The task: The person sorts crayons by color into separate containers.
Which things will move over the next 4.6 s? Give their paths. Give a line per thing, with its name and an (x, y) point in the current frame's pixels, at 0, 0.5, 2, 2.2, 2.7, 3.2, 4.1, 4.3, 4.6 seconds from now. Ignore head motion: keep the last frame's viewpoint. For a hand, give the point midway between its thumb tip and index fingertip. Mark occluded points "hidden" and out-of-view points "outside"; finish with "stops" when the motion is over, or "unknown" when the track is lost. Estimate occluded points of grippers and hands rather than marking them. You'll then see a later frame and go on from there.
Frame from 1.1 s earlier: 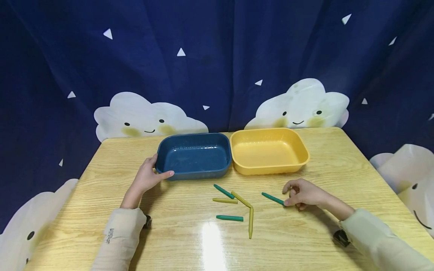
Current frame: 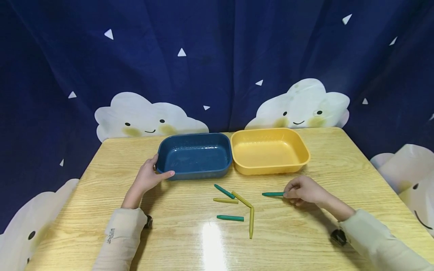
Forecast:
green crayon: (275, 194) (273, 184) (245, 154) (240, 152) (229, 144) (219, 137) (206, 134) (204, 133) (199, 133)
right hand: (286, 195) (286, 183) (256, 151) (252, 149) (242, 141) (232, 133) (217, 129) (214, 127) (209, 127)

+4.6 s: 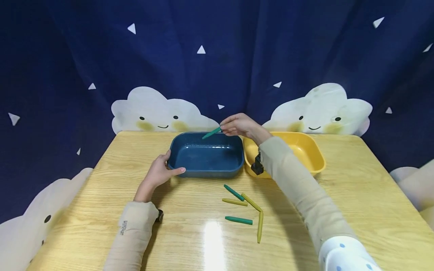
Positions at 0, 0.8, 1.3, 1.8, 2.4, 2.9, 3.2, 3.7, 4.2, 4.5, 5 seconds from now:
green crayon: (212, 132) (195, 133) (190, 135) (188, 146) (194, 153) stops
right hand: (223, 127) (204, 126) (200, 129) (197, 139) (200, 142) (200, 134) (200, 131) (207, 131) (218, 137) (225, 143) (235, 154)

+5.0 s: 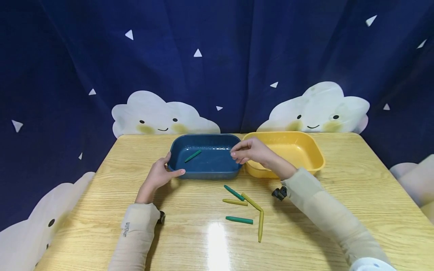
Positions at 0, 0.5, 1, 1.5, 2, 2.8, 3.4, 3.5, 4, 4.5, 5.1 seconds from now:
green crayon: (234, 193) (234, 193) (234, 193) (234, 193) (234, 192) (234, 193) (231, 188) (230, 187) (231, 183) (230, 174) (230, 165)
right hand: (233, 154) (236, 168) (237, 180) (235, 190) (235, 194) (237, 195) (234, 192) (234, 191) (234, 186) (234, 177) (233, 167)

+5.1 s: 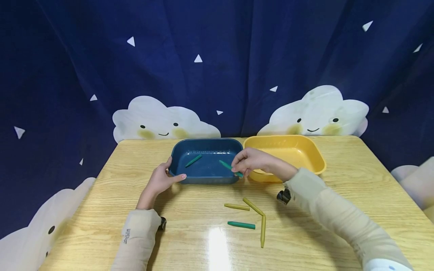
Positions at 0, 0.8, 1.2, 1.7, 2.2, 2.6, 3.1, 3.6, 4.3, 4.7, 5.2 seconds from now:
green crayon: (231, 169) (224, 156) (222, 149) (220, 145) (214, 141) (207, 140) (198, 142) (192, 145) (199, 158) (188, 171) (188, 171)
right hand: (234, 171) (228, 158) (226, 151) (223, 147) (217, 142) (210, 141) (201, 142) (195, 146) (202, 160) (202, 155) (199, 147)

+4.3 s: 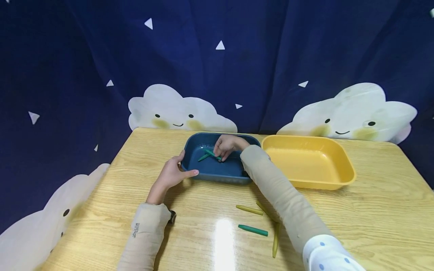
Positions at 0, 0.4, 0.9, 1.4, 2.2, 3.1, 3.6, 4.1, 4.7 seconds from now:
green crayon: (213, 154) (202, 167) stops
right hand: (216, 156) (217, 152) (214, 143) (215, 139) (224, 142) (241, 160) (253, 174) (260, 190) (264, 217)

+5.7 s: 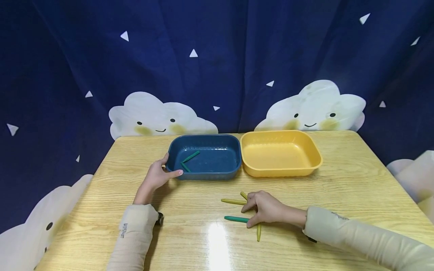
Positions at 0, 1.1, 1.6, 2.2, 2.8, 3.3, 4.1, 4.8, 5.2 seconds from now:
green crayon: (237, 219) (238, 208) (237, 200) (234, 187) (232, 171) (232, 169) (223, 161) (217, 147) (214, 141)
right hand: (245, 220) (246, 207) (247, 198) (246, 184) (243, 170) (241, 170) (232, 162) (226, 145) (222, 137)

